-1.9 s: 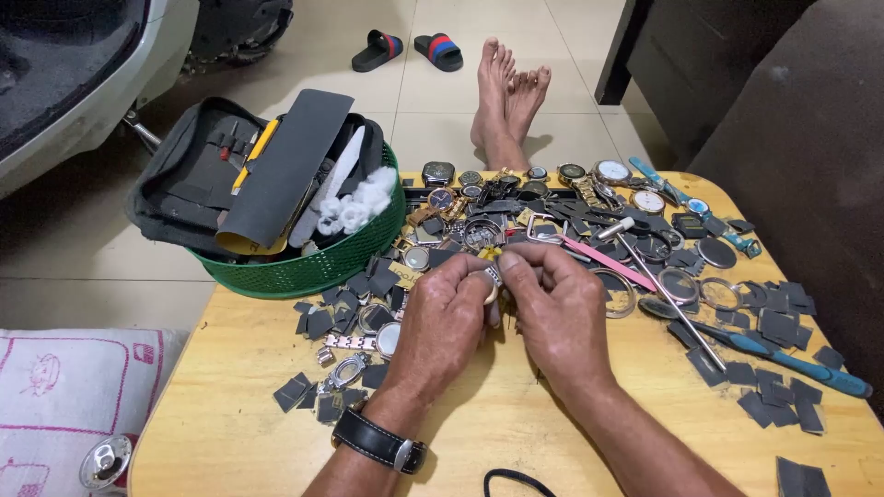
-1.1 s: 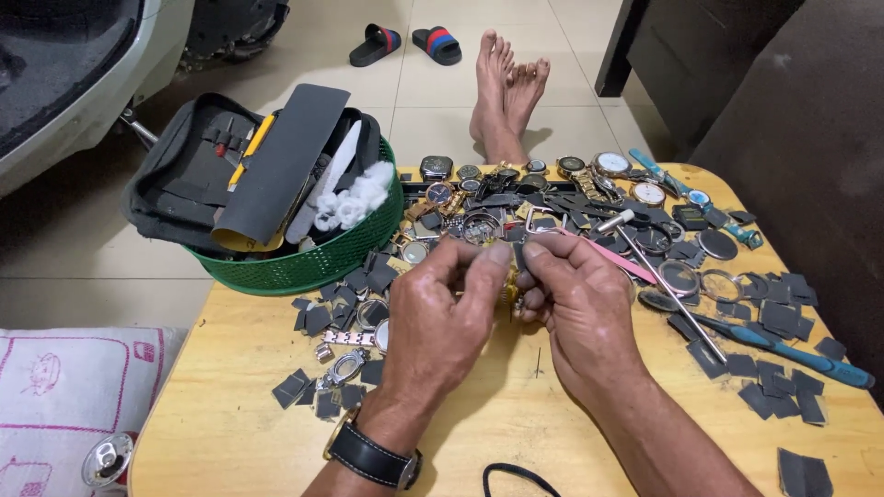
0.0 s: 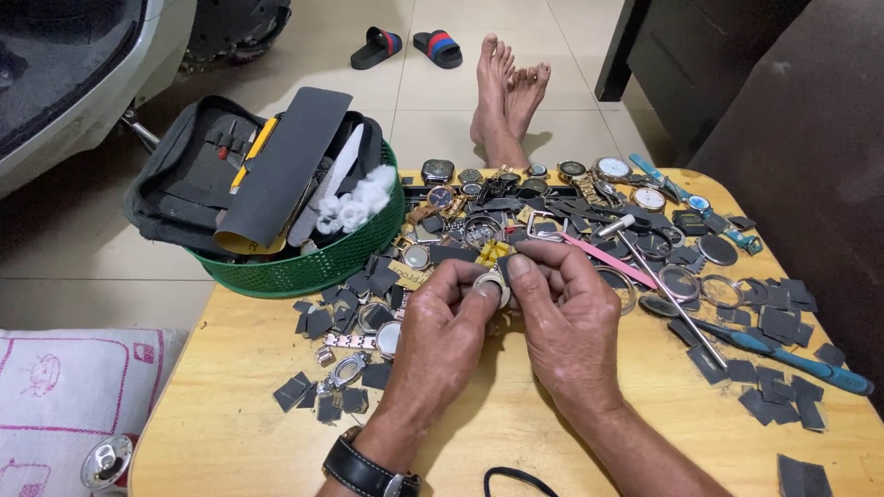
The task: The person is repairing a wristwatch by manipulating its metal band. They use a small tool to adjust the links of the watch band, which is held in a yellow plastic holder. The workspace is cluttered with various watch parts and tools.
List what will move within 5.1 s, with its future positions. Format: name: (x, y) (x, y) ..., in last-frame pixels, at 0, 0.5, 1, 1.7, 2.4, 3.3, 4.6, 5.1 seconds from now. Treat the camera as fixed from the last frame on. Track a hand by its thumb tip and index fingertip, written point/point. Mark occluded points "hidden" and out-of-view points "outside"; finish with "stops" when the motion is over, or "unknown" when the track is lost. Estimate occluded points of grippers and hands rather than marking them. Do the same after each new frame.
silver metal-band watch with yellow wrap: (492, 276) (515, 265) (503, 272) (491, 271) (476, 271) (497, 260) stops
small dark sandpaper piece: (506, 265) (537, 252) (527, 256) (519, 268) (512, 280) (512, 269) (500, 271) (501, 263)
left hand: (491, 292)/(501, 285) (517, 282)/(503, 253) (486, 274)/(509, 286) (481, 287)/(510, 281) (436, 226)/(461, 224) (506, 290)/(527, 296) (485, 283)/(516, 280) (481, 283)/(515, 281)
right hand: (512, 271)/(515, 250) (549, 252)/(557, 233) (542, 249)/(548, 239) (505, 272)/(499, 256) (527, 277)/(523, 265) (519, 278)/(520, 258) (508, 272)/(508, 255) (512, 268)/(509, 254)

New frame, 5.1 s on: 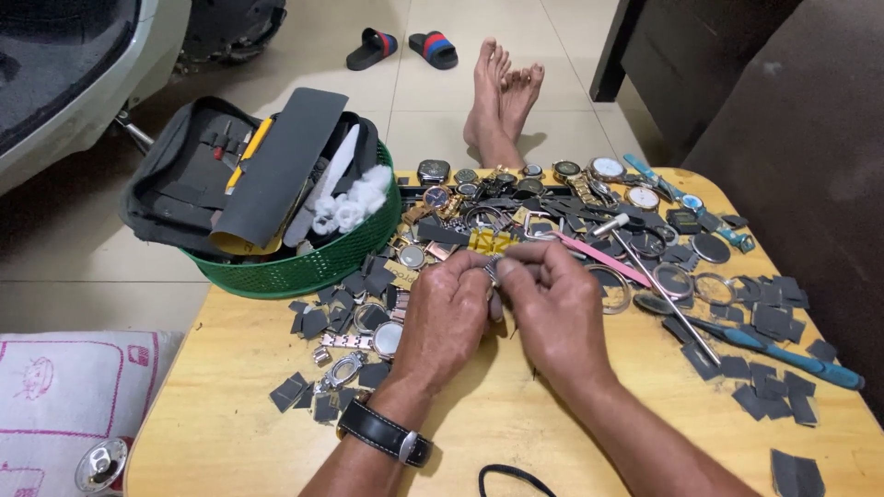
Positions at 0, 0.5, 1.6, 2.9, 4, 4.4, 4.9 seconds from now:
left hand: (478, 283)/(511, 281) (478, 282)/(508, 285) (469, 247)/(491, 291) (480, 244)/(501, 285) (476, 246)/(503, 294) (480, 247)/(503, 296) (481, 249)/(499, 301)

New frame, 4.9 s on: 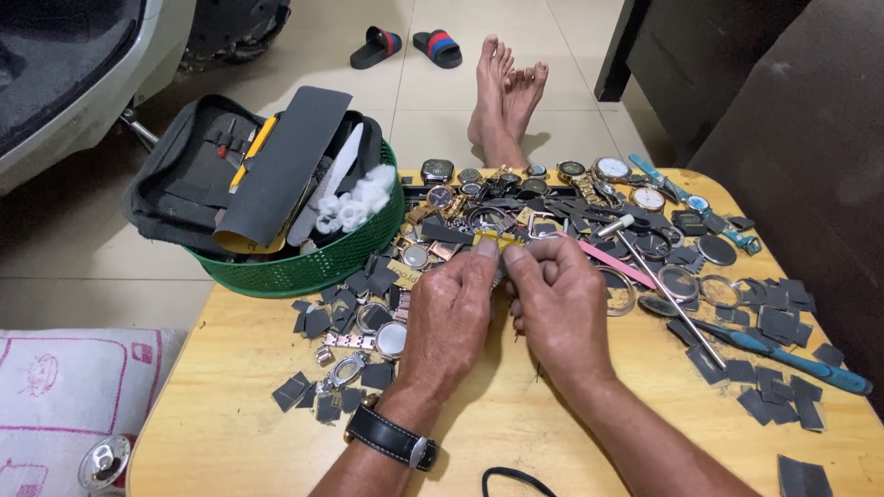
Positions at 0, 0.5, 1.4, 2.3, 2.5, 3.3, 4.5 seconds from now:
left hand: (480, 246)/(499, 298) (486, 281)/(513, 281) (487, 283)/(515, 291) (507, 258)/(510, 294) (503, 254)/(508, 292) (507, 252)/(511, 293) (496, 250)/(508, 289)
right hand: (516, 252)/(516, 257) (504, 255)/(513, 259) (504, 259)/(509, 263) (507, 263)/(505, 263) stops

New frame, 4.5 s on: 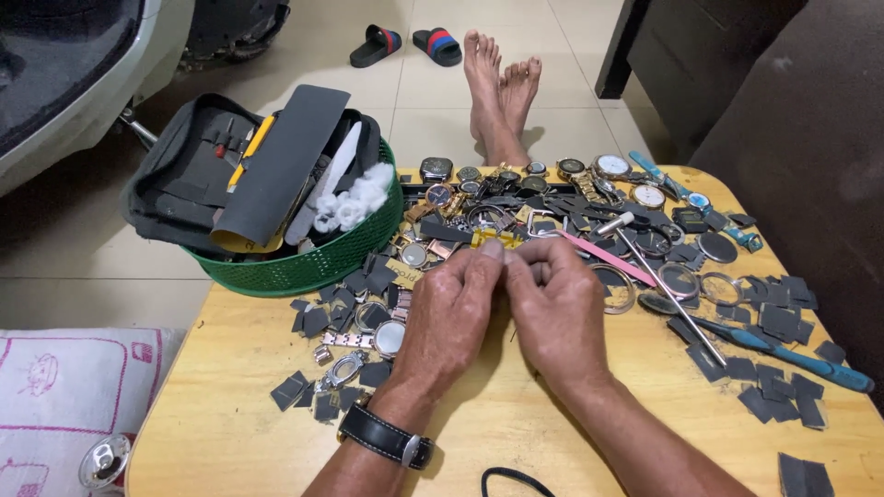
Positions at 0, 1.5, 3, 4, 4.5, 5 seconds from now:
left hand: (496, 246)/(508, 285) (482, 242)/(495, 300) (489, 248)/(496, 301) (477, 239)/(502, 284) (480, 233)/(501, 279) (483, 237)/(501, 275)

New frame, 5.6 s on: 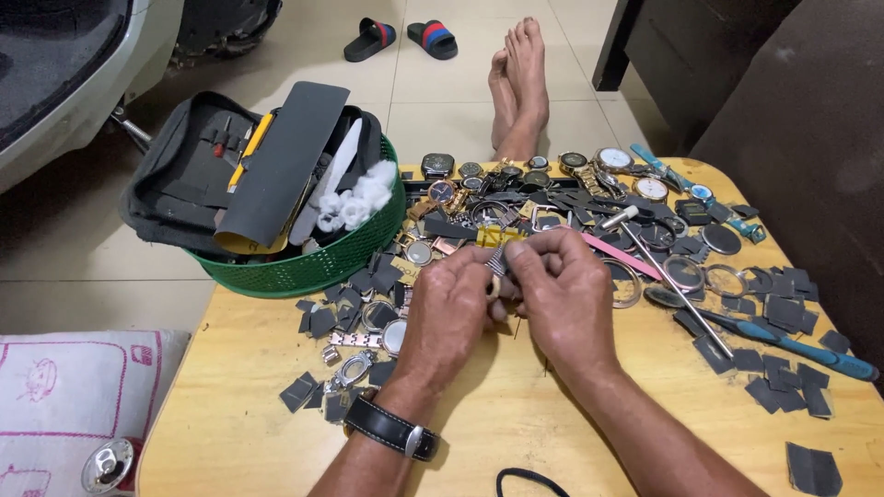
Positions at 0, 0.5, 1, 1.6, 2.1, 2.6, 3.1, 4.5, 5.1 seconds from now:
small dark sandpaper piece: (506, 254) (495, 263) (495, 263) (501, 265) (498, 264) (494, 269) (492, 266) (496, 258) (500, 263)

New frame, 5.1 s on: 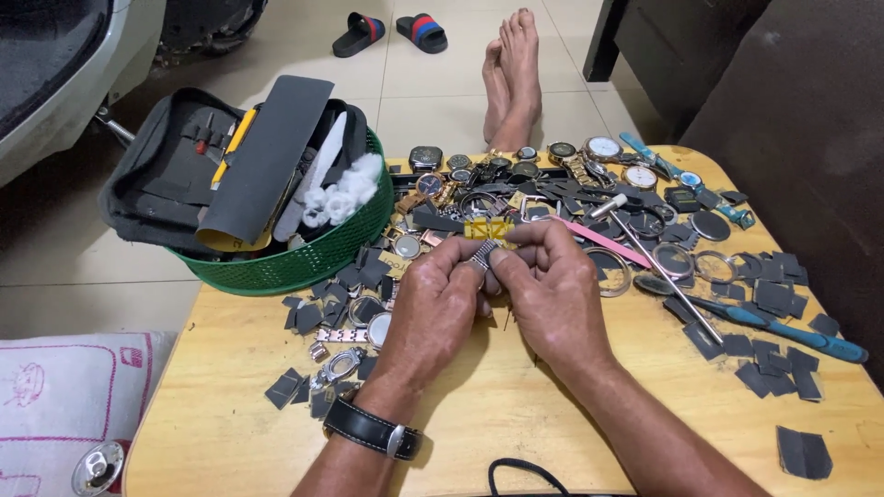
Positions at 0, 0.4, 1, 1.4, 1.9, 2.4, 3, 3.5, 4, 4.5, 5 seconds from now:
left hand: (470, 272)/(501, 262) (474, 275)/(505, 264) (470, 272)/(500, 267) (473, 272)/(501, 271) (472, 278)/(504, 281) (467, 273)/(501, 267) (473, 283)/(505, 274) (477, 277)/(505, 268) (480, 268)/(497, 270) (485, 280)/(511, 279) (475, 276)/(503, 270)
right hand: (499, 254)/(507, 237) (508, 248)/(508, 229) (488, 261)/(488, 245) (497, 253)/(499, 235) (502, 244)/(497, 233) (483, 253)/(479, 237) (498, 250)/(491, 236) (495, 254)/(489, 240) (503, 252)/(491, 238) stops

